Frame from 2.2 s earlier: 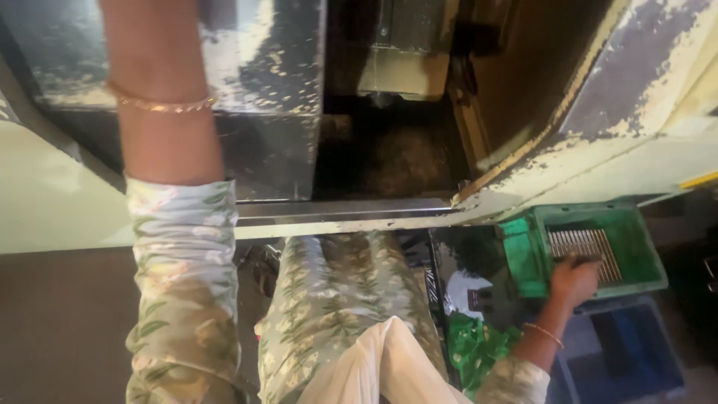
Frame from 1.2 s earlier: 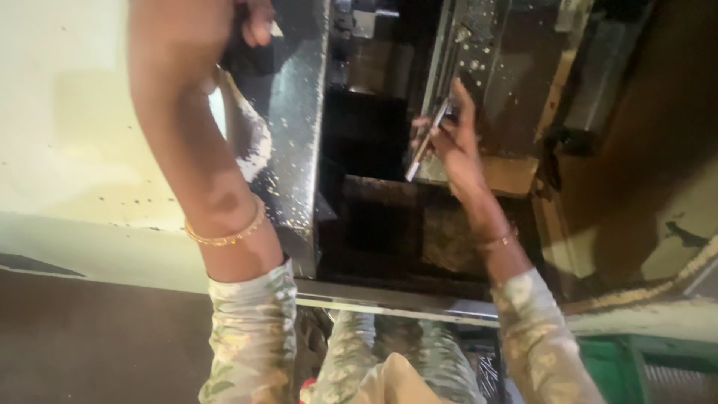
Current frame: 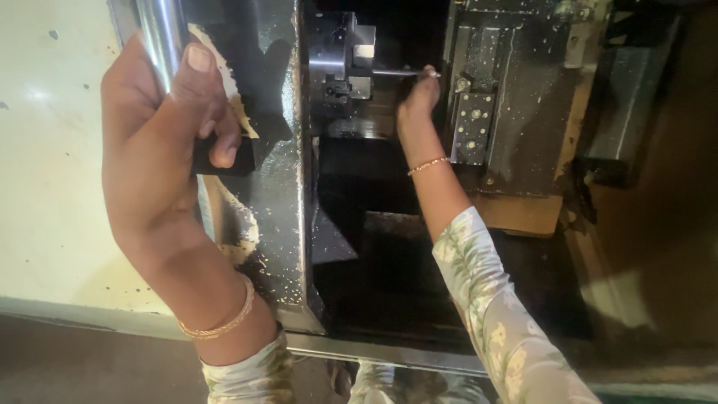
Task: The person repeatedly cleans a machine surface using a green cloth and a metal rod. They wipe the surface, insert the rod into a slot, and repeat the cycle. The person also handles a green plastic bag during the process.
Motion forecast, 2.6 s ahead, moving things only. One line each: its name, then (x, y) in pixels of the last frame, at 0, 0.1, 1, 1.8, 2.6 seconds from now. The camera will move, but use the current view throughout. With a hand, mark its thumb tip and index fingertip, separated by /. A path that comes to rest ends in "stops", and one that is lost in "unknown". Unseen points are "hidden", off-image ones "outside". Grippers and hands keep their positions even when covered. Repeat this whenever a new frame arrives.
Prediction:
sliding machine door: (260, 157) (262, 157) (274, 168) (302, 183) (296, 193)
steel rod: (404, 73) (403, 73) (404, 84) (454, 67) (418, 80)
left hand: (200, 43)/(203, 84) (203, 48)/(204, 87) (235, 57)/(226, 104) (272, 75)/(264, 117) (254, 78)/(248, 114)
right hand: (430, 63)/(426, 60) (430, 67)/(426, 66) (424, 79)/(418, 81) (445, 74)/(453, 61) (406, 96)/(423, 64)

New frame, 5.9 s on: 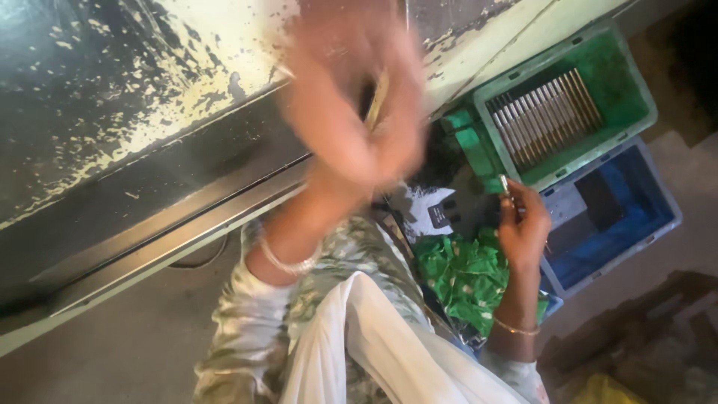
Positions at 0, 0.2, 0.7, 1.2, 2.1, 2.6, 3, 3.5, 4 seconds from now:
steel rod: (510, 195) (513, 191) (491, 202) (478, 201) (440, 209) (440, 209) (438, 210) (443, 213) (433, 215)
small dark snap gauge: (443, 213) (446, 212) (452, 208) (441, 200) (428, 197) (422, 197) (429, 199) (404, 193) (425, 205)
left hand: (401, 64)/(386, 50) (467, 212)/(461, 188) (448, 223)/(444, 197) (432, 191)/(432, 195) (424, 169)/(427, 189) (421, 167)/(423, 186) (432, 172)/(432, 192) (404, 162)/(409, 181) (427, 176)/(428, 195)
right hand: (506, 199)/(507, 183) (510, 198)/(517, 181) (491, 211)/(492, 198) (480, 207)/(480, 194) (444, 210)/(440, 202) (449, 214)/(440, 205) (449, 215)/(442, 209) (452, 217)/(438, 211) (449, 226)/(436, 217)

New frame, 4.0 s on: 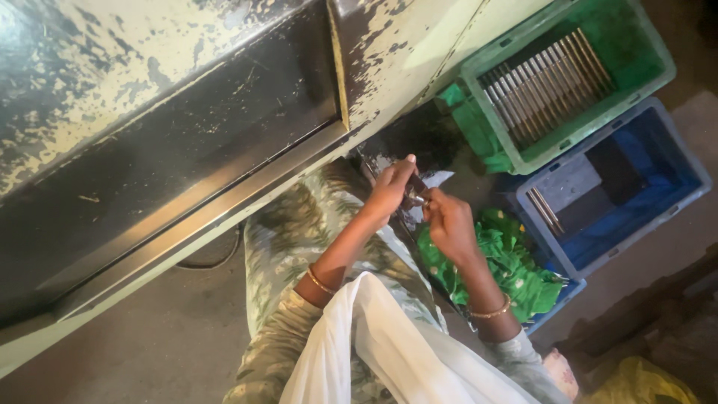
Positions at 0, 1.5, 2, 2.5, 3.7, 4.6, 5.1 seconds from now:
steel rod: (421, 201) (521, 116) hidden hidden hidden hidden hidden
small dark snap gauge: (412, 191) (419, 192) (430, 203) stops
green patterned cloth: (499, 264) (499, 264) (494, 284) (509, 262) (459, 218) (448, 198) (453, 218)
left hand: (412, 159)/(417, 179) (420, 202)/(415, 191) (351, 162)/(358, 151) (317, 182)/(324, 175) (465, 192)/(450, 159) (441, 182)/(447, 178) (446, 182)/(450, 179)
right hand: (439, 210)/(424, 202) (519, 117)/(516, 107) (446, 258)/(454, 224) (519, 228)/(520, 240) (487, 242)/(459, 220) (430, 230)/(452, 193) (439, 232)/(450, 202)

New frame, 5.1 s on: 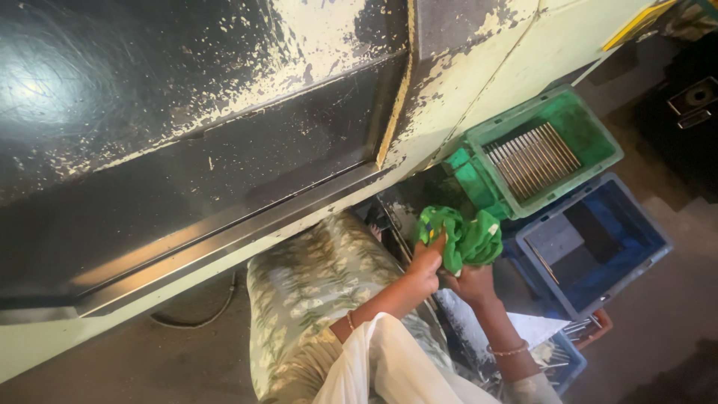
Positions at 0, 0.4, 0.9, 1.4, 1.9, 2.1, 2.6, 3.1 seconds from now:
green patterned cloth: (460, 236) (445, 222) (449, 230) (425, 215) (416, 227) (413, 225) (412, 222) (494, 276)
left hand: (443, 228)/(446, 229) (420, 213)/(433, 218) (441, 233)/(440, 227) (425, 217)/(430, 214) (444, 230)/(443, 217) (441, 241)/(435, 213) (431, 225)/(432, 213) (484, 281)/(485, 267)
right hand: (438, 269)/(448, 241) (442, 266)/(458, 238) (453, 252)/(440, 215) (435, 227)/(438, 213) (481, 204)/(430, 191) (463, 203)/(438, 197) (432, 238)/(440, 203) (514, 263)/(516, 255)

